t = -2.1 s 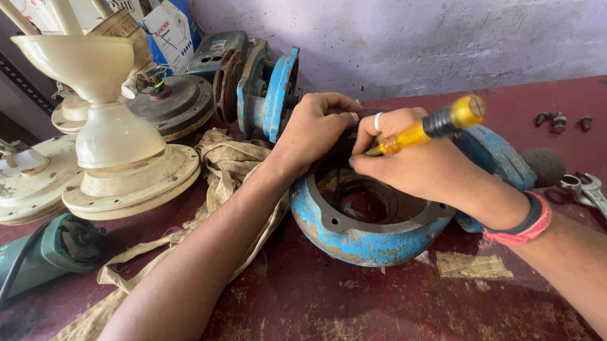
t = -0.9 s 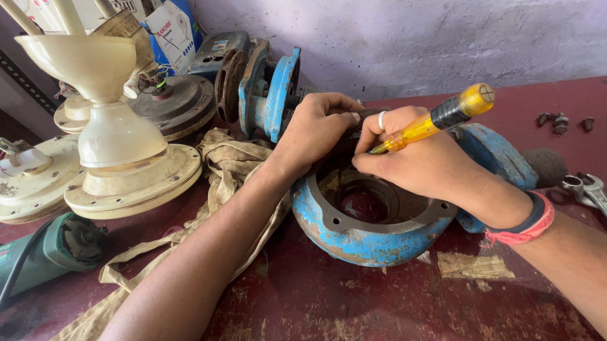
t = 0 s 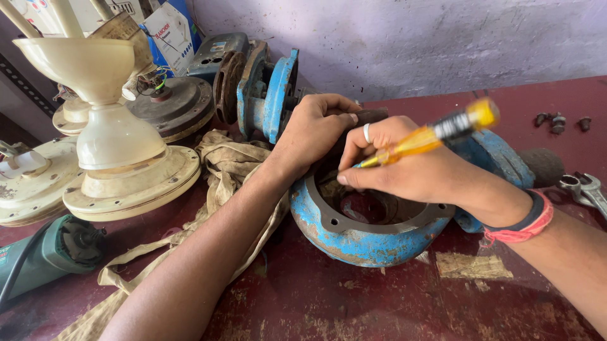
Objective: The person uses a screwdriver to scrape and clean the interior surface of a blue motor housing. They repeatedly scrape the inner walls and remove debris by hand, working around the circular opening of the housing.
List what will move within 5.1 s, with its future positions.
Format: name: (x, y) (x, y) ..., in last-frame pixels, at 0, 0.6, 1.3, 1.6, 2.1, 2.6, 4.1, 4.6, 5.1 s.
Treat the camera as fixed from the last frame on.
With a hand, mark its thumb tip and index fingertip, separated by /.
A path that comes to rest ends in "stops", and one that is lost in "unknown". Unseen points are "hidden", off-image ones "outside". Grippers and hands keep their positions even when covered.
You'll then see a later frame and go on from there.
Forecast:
yellow-handled screwdriver with black tape: (410, 146) (410, 144) (408, 138) (410, 135) (414, 134) (412, 142) (411, 152) stops
right hand: (346, 180)/(353, 177) (343, 176)/(350, 172) (352, 164)/(361, 161) (353, 166)/(363, 162) (349, 171)/(356, 167) (350, 175)/(356, 173) (350, 180)/(354, 176) (345, 187)/(351, 183) (344, 187)/(351, 182)

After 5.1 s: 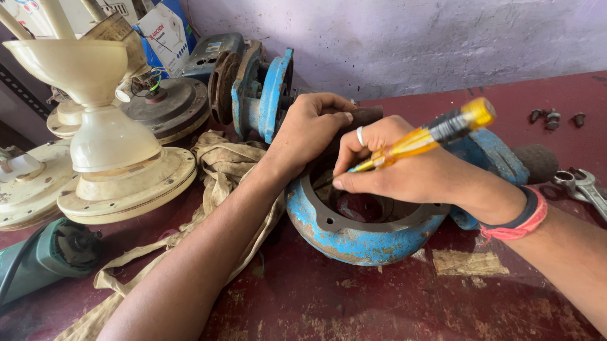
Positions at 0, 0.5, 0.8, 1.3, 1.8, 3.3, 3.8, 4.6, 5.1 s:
yellow-handled screwdriver with black tape: (408, 147) (407, 143) (426, 111) (455, 77) (413, 95) (412, 104) (412, 99) (401, 110) (392, 88)
right hand: (340, 186)/(347, 181) (341, 178)/(349, 174) (343, 151)/(346, 149) (387, 126)/(373, 123) (380, 151)/(375, 143) (383, 160)/(383, 150) (385, 153)/(385, 144) (377, 159)/(373, 151) (385, 149)/(381, 145)

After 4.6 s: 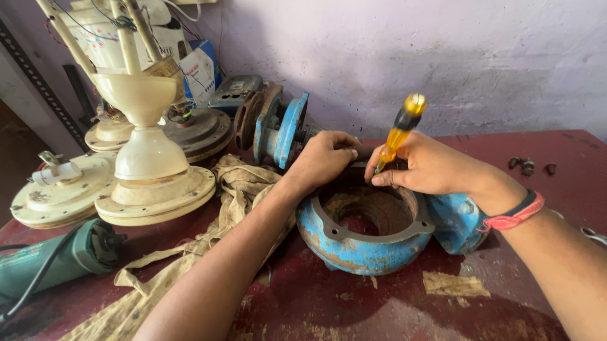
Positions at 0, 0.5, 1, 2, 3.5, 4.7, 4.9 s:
yellow-handled screwdriver with black tape: (392, 147) (385, 130) (480, 70) (455, 76) (444, 79) (437, 81) (436, 82)
left hand: (352, 151)/(354, 144) (353, 151)/(355, 145) (358, 193)/(359, 190) (370, 224)/(348, 215) (381, 221)/(365, 217) (398, 220)/(370, 221) (393, 217)/(363, 217)
right hand: (372, 183)/(369, 177) (378, 176)/(375, 173) (425, 100)/(423, 100) (410, 112)/(406, 113) (407, 117)/(403, 120) stops

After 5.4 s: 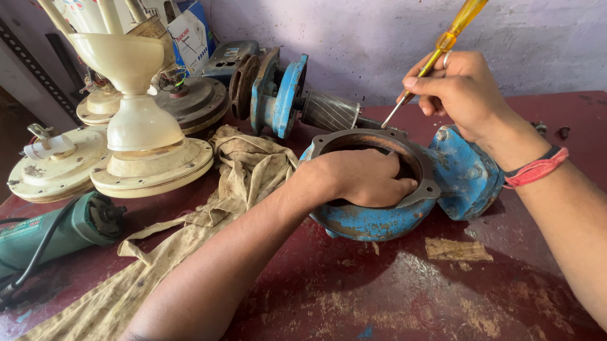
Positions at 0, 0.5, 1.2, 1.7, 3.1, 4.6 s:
yellow-handled screwdriver with black tape: (449, 37) (449, 39) (446, 43) (444, 45) (441, 45) (440, 47)
left hand: (414, 183)/(388, 189) (390, 174)/(366, 179) (387, 182)/(375, 168) (385, 183)/(370, 177) (379, 184)/(363, 186) (377, 185)/(365, 182)
right hand: (411, 82)/(408, 84) (412, 83)/(409, 86) (410, 87)/(405, 90) (408, 89)/(404, 92) (407, 90)/(404, 93) (404, 92)/(402, 95)

